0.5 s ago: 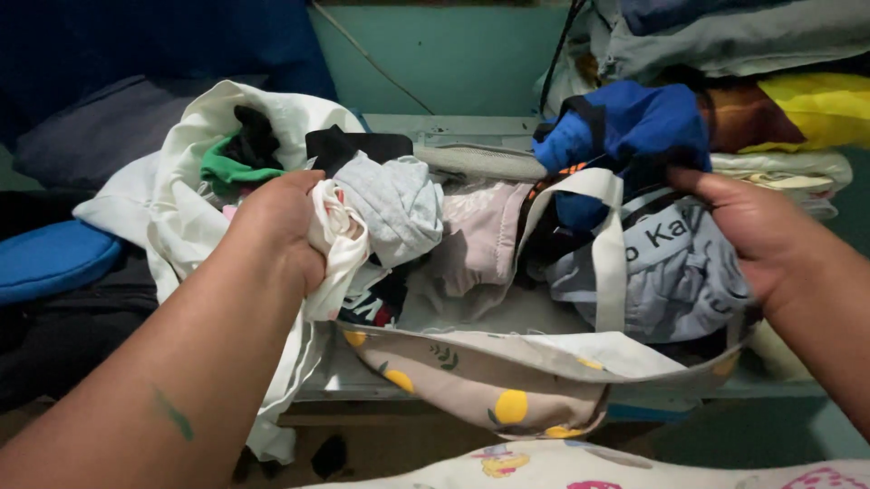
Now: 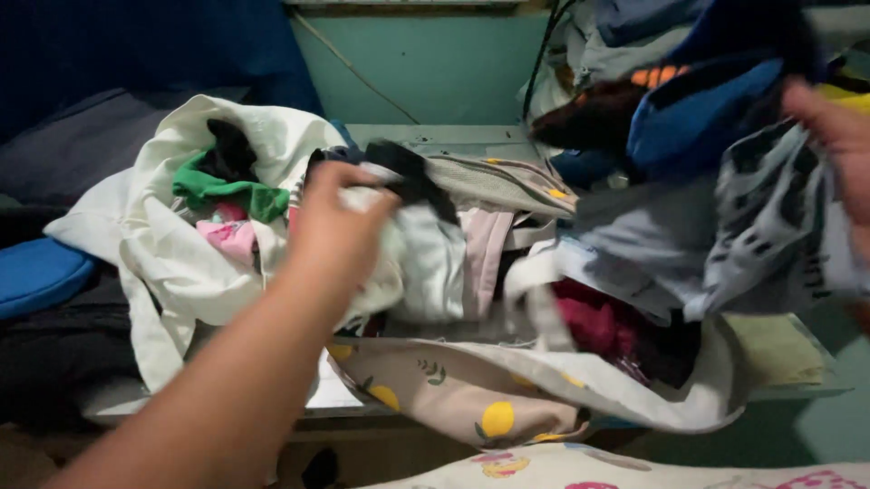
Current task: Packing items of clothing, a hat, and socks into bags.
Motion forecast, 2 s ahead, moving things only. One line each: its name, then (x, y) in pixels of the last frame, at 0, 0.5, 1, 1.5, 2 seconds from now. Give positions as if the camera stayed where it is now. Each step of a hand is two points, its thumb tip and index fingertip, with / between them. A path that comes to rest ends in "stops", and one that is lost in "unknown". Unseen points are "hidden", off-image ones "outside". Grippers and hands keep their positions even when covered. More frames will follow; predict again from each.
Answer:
bunch of white, light grey and black clothes: (394, 244) (430, 262) (402, 261) (405, 313) (405, 313)
bunch of blue and grey underwear: (727, 177) (651, 234) (579, 288) (592, 320) (591, 325)
black sock with orange grips: (601, 106) (542, 189) (480, 277) (480, 277) (434, 160)
left hand: (389, 205)/(370, 192) (473, 337)/(454, 277) (474, 364)/(455, 283) (500, 273)/(461, 258) (381, 125)/(387, 129)

